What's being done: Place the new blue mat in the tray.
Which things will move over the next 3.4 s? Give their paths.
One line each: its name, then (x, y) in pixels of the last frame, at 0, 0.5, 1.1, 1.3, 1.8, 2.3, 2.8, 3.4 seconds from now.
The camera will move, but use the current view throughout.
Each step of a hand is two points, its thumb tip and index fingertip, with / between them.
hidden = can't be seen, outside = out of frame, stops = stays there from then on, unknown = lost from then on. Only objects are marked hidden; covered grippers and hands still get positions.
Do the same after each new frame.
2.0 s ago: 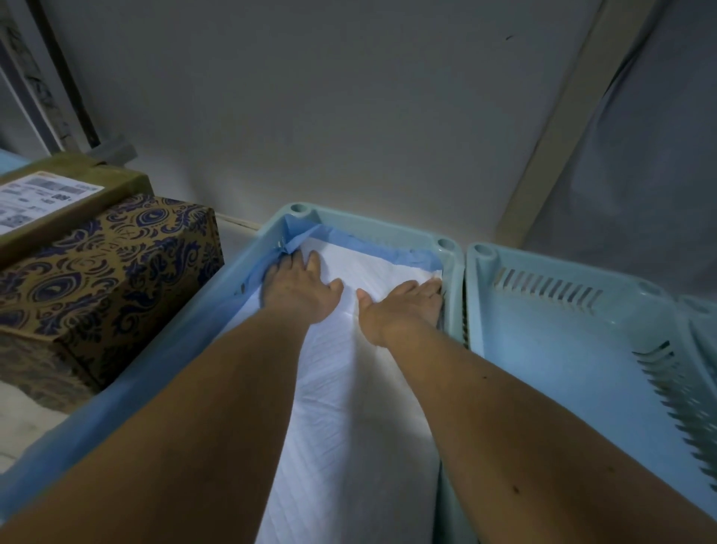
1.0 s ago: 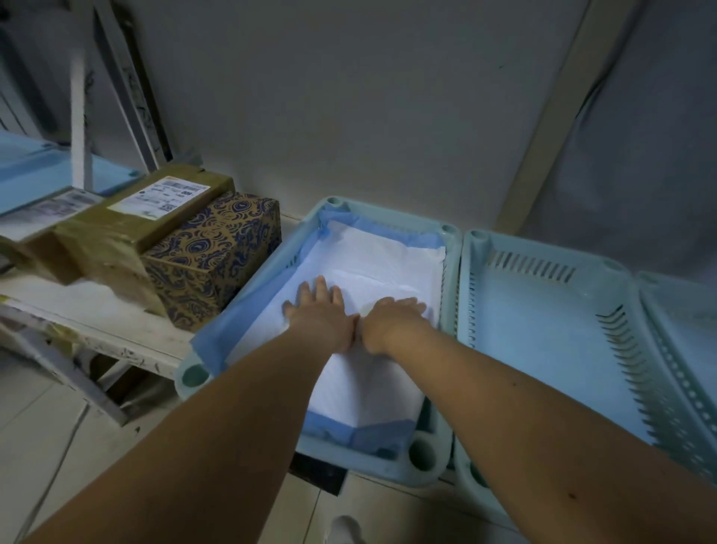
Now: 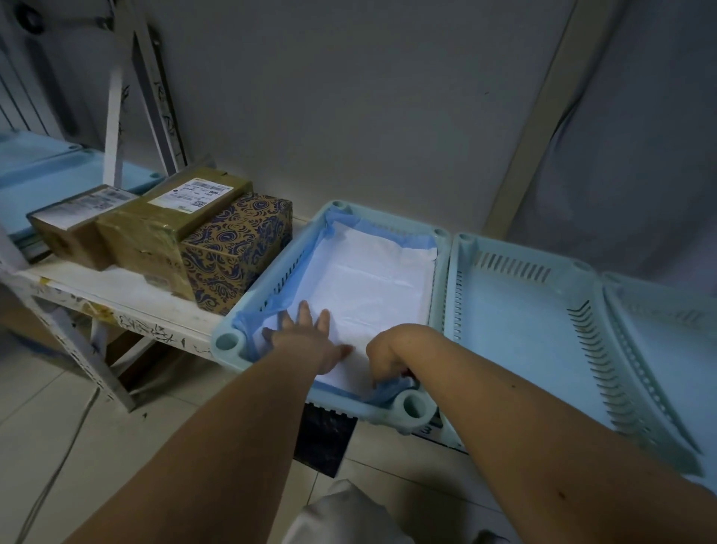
left hand: (351, 343)/(323, 304) (348, 358)/(309, 315) (336, 362)/(294, 326) (334, 365)/(298, 325) (330, 360)/(305, 333) (336, 343)/(329, 315) (354, 304)/(328, 283) (347, 300)/(329, 276)
right hand: (395, 378)/(389, 378) (389, 388)/(396, 395) (367, 393)/(357, 381) (361, 393)/(363, 389) (365, 385)/(365, 394) (380, 331)/(384, 320) (368, 302)/(401, 293) (373, 290)/(403, 284)

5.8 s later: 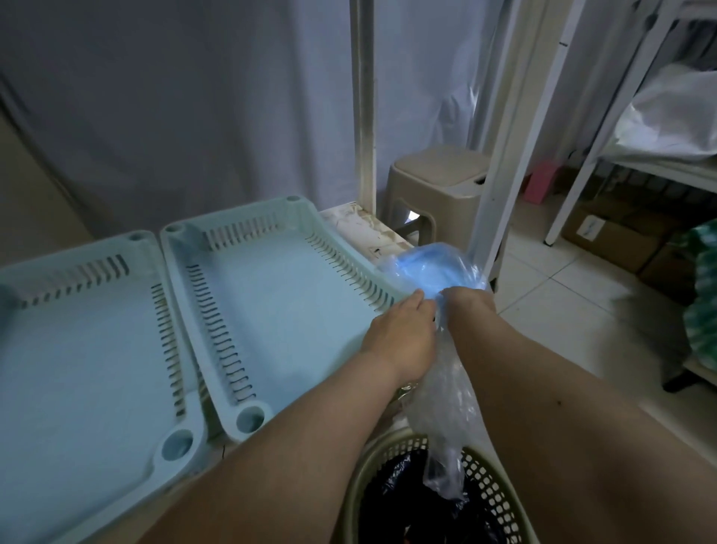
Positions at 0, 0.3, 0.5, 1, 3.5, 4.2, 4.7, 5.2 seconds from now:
clear plastic bag of pads: (437, 289) (448, 284) (466, 244) (336, 261) (274, 334) (182, 344) (323, 327) (275, 332)
white and blue absorbent pad: hidden hidden hidden hidden hidden (438, 237) (166, 294) (187, 279)
left hand: (432, 315)/(434, 298) (432, 316)/(435, 304) (434, 297)/(425, 309) (316, 267)/(313, 257) (205, 312)/(233, 317) (153, 390)/(140, 377) (30, 294)/(149, 294) (176, 311)/(194, 304)

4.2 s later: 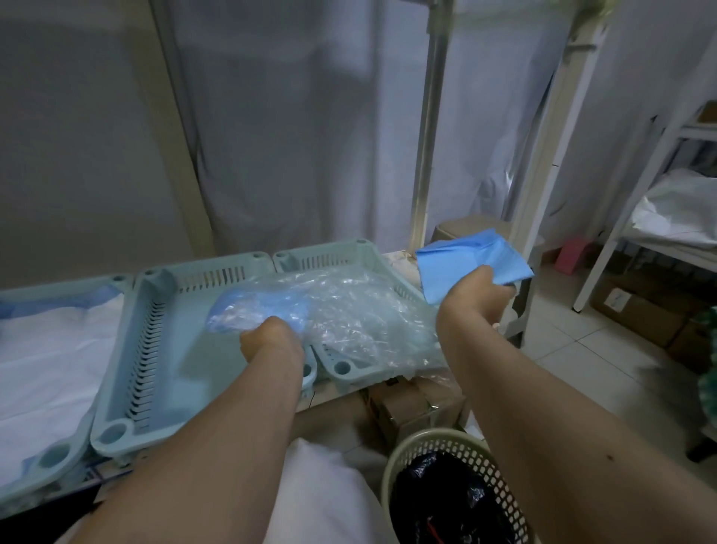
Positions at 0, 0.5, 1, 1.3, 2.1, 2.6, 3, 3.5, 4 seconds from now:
clear plastic bag of pads: (308, 314) (401, 307) (368, 311) (427, 285) (487, 295) (479, 315) stops
white and blue absorbent pad: (470, 264) (322, 276) (327, 272) (395, 252) (403, 286) (411, 288) (394, 291) (306, 276) (245, 304)
left hand: (293, 335)/(279, 331) (274, 264)/(307, 277) (320, 288)/(327, 287) (375, 269)/(385, 269) (393, 288)/(395, 286) (393, 289)/(396, 289) (381, 282)/(398, 283) (306, 266)/(325, 276) (205, 319)/(198, 305)
right hand: (487, 273)/(489, 273) (337, 279)/(342, 281) (370, 243)/(381, 275) (437, 251)/(442, 244) (491, 290)/(495, 301) (478, 319)/(498, 334) (408, 272)/(414, 290) (311, 272)/(315, 298) (307, 304)/(310, 302)

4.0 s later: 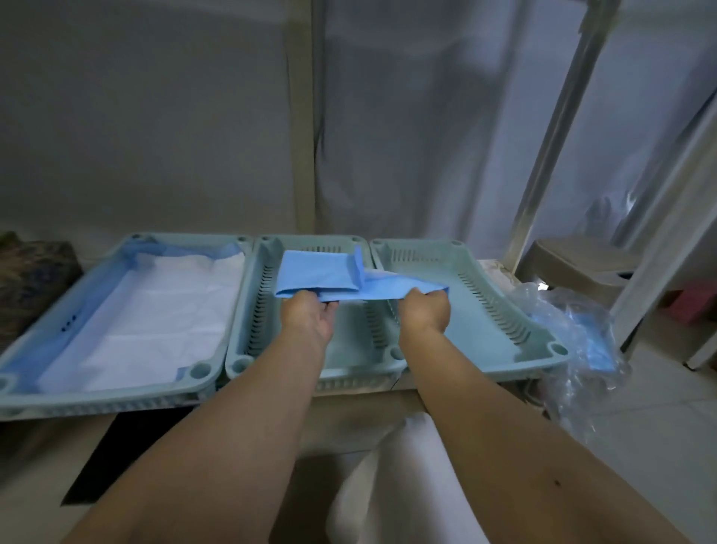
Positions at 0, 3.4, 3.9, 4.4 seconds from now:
white and blue absorbent pad: (356, 280) (322, 350) (317, 347) (311, 343)
left hand: (322, 287)/(315, 273) (202, 315)/(242, 309) unknown
right hand: (414, 292)/(414, 291) (380, 285)/(387, 279) unknown

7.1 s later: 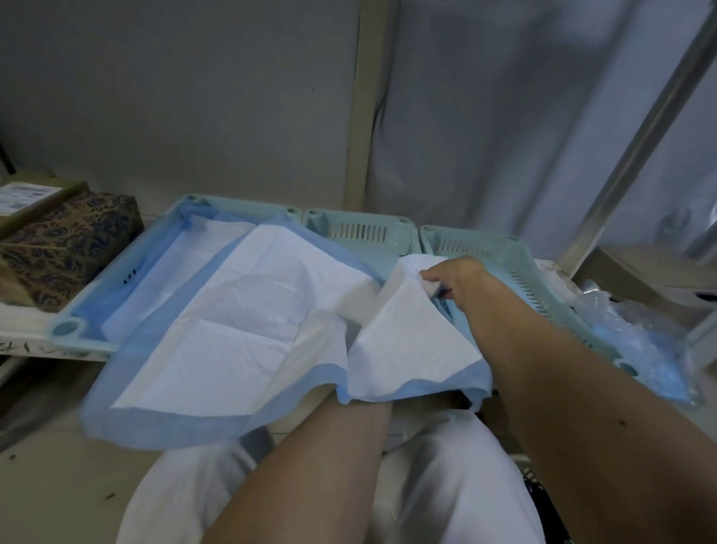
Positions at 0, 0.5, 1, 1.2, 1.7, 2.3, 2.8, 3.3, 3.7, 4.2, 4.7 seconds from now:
white and blue absorbent pad: (303, 331) (343, 332) (329, 332) (327, 336) (337, 349) (337, 340) (345, 320) (368, 312) (369, 317) (369, 315) (367, 283)
right hand: (416, 273)/(430, 276) (507, 269)/(524, 247) (397, 283)/(411, 279) (372, 324)/(393, 315) (397, 360)/(413, 336) (392, 348)/(408, 348) (389, 289)/(391, 296) (396, 251)/(404, 235) (394, 253)/(415, 227) (393, 243)/(402, 243) (413, 205)/(428, 213)

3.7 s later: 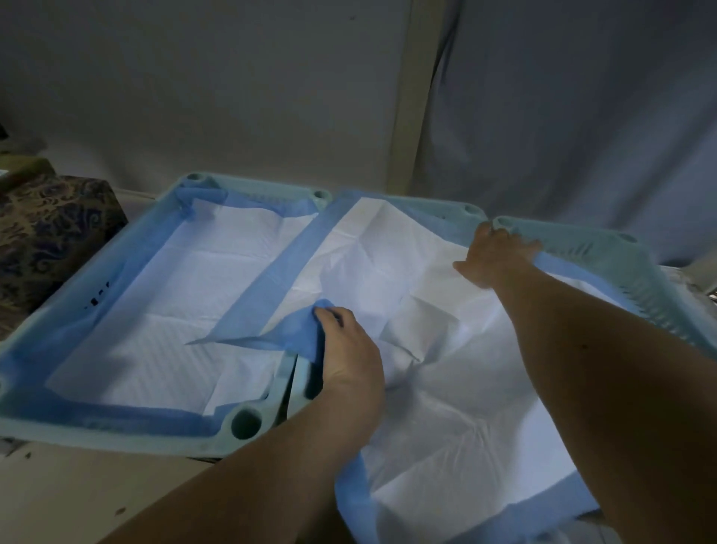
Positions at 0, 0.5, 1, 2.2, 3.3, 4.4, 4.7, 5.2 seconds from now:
white and blue absorbent pad: (420, 353) (421, 353) (428, 329) (374, 362) (387, 300) (359, 344) (360, 349) (366, 355)
left hand: (353, 356)/(346, 323) (353, 356)/(347, 324) (290, 247)/(296, 270) (148, 236)/(165, 215) (198, 278)/(205, 307) (286, 264)/(270, 258) (294, 252)/(311, 231) (316, 240)/(307, 243)
right hand: (457, 258)/(490, 221) (459, 248)/(472, 246) (511, 203)/(533, 215) (573, 263)/(573, 242) (599, 298)/(572, 305) (441, 331)/(464, 332) (446, 289)/(439, 273) (445, 276)/(447, 272)

